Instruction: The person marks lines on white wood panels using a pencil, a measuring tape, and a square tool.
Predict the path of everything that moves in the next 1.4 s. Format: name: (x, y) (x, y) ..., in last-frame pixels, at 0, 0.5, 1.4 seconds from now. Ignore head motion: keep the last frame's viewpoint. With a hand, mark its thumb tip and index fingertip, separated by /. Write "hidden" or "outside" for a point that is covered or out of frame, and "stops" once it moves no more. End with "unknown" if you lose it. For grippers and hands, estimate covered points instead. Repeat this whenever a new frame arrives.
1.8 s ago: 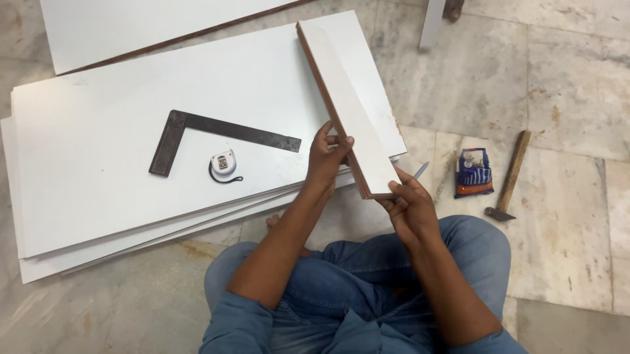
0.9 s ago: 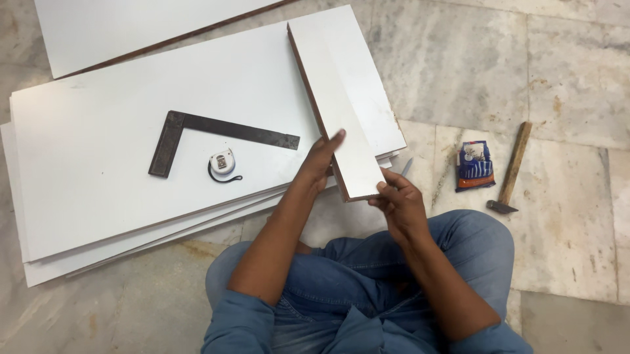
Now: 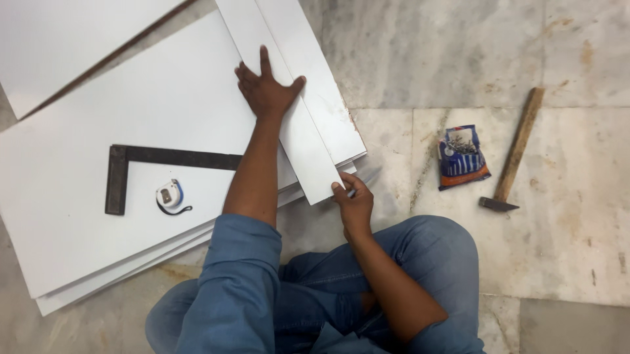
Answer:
narrow white wood strip: (280, 96) (295, 120) (295, 124)

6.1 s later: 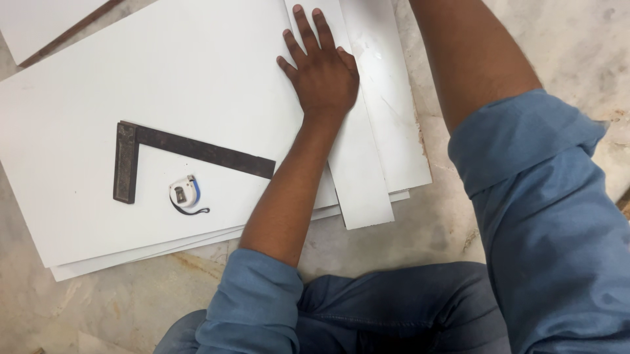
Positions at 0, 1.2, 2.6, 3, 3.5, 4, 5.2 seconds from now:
blue-grey pencil: hidden hidden (423, 156) (437, 191) (451, 199) (441, 196) (418, 137)
left hand: (339, 50)/(312, 10) (332, 45)/(301, 10) (334, 36)/(315, 23) (336, 33)/(318, 27) (337, 29)/(317, 27) (339, 29)/(314, 21) (338, 33)/(310, 7)

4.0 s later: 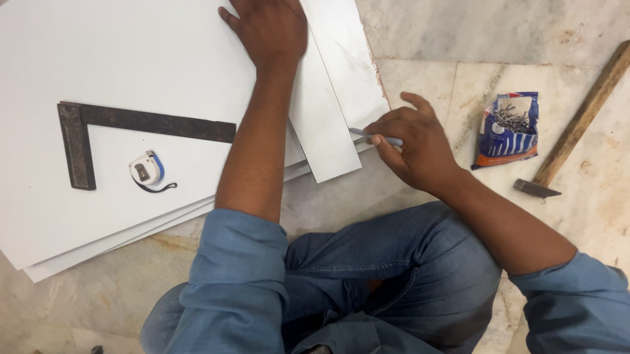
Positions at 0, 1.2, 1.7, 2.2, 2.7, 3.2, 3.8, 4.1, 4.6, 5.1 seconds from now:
narrow white wood strip: (310, 88) (313, 87) (306, 79) (310, 79) (316, 75) (307, 73) (265, 88) (265, 80) stops
blue-grey pencil: (384, 139) (362, 88) (338, 38) outside (443, 168) (412, 86) (421, 98) (435, 96) (394, 119) (417, 150)
left hand: outside outside (281, 2)/outside outside outside outside (260, 34)/outside (315, 229)/(309, 211) (349, 230)/(342, 226) (364, 258)/(344, 254)
right hand: (377, 140)/(376, 142) (354, 75)/(363, 98) unknown

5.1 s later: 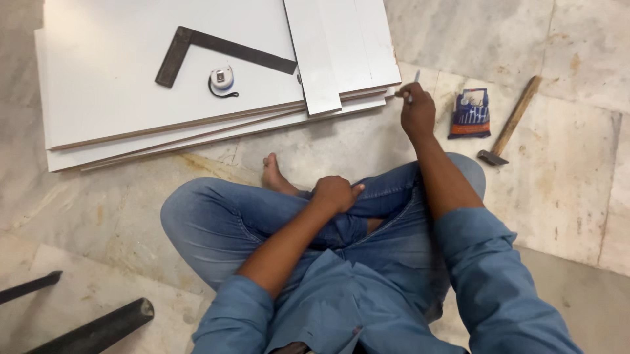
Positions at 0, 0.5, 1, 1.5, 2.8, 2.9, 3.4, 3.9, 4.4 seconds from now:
blue-grey pencil: (413, 86) (425, 63) (416, 53) (410, 44) (505, 57) (501, 54) (428, 40) (411, 55) (403, 61)
dark metal try square: (210, 42) (210, 42) (214, 40) (137, 39) (459, 18) stops
white and blue tape measure: (222, 79) (222, 79) (222, 79) (222, 79) (228, 70) (230, 70) (301, 133) (327, 154) (322, 159)
large white wood panel: (219, 51) (219, 51) (219, 51) (219, 51) (219, 51) (219, 51) (219, 51) (219, 51) (235, 59)
left hand: (363, 186)/(341, 196) (254, 80)/(241, 59) (185, 81)/(166, 83) (145, 96)/(162, 112) (243, 88)/(225, 60) (241, 83)/(225, 59) (299, 143)/(299, 123) (325, 161)/(328, 140) (316, 126)/(307, 116)
right hand: (405, 88)/(402, 86) (406, 77)/(407, 71) (398, 74)/(399, 59) (391, 68)/(392, 56) (475, 55)/(492, 49) (470, 55)/(484, 47) (397, 71)/(411, 44) (405, 70)/(398, 63) (396, 82)/(387, 68)

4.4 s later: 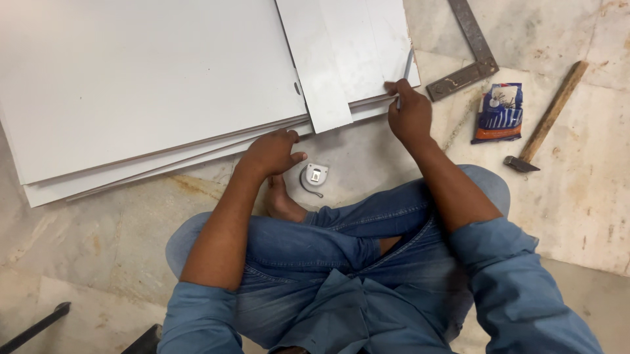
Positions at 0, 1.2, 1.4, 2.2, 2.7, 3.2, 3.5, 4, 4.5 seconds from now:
blue-grey pencil: (406, 77) (424, 88) (427, 86) (498, 82) (475, 73) (475, 74) (474, 79) (432, 76) (373, 94)
large white wood panel: (205, 63) (211, 65) (213, 66) (258, 56) (257, 60) (254, 59) (251, 58) (193, 62) (194, 57)
left hand: (304, 156)/(294, 140) (226, 130)/(170, 101) (227, 128)/(172, 100) (246, 119)/(212, 80) (140, 125)/(83, 137) (125, 119)/(71, 139) (120, 124)/(74, 139) (106, 128)/(64, 134) (320, 33)/outside
right hand: (397, 101)/(387, 84) (409, 85)/(410, 77) (413, 83)/(414, 78) (474, 74)/(492, 72) (472, 73)/(472, 73) (471, 76)/(470, 75) (466, 79)/(466, 78) (407, 90)/(413, 86) (351, 145)/(356, 98)

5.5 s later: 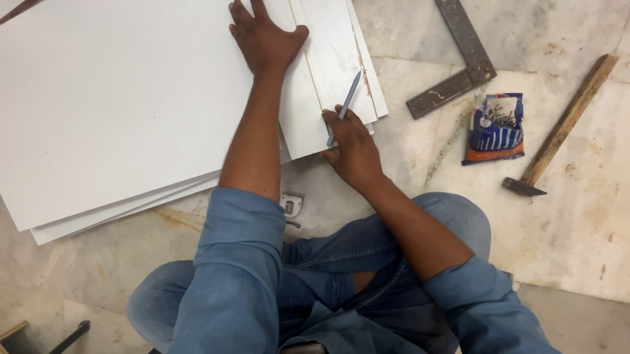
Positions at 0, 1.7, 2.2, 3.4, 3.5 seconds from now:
right hand: (323, 154)/(326, 114) (330, 144)/(336, 129) stops

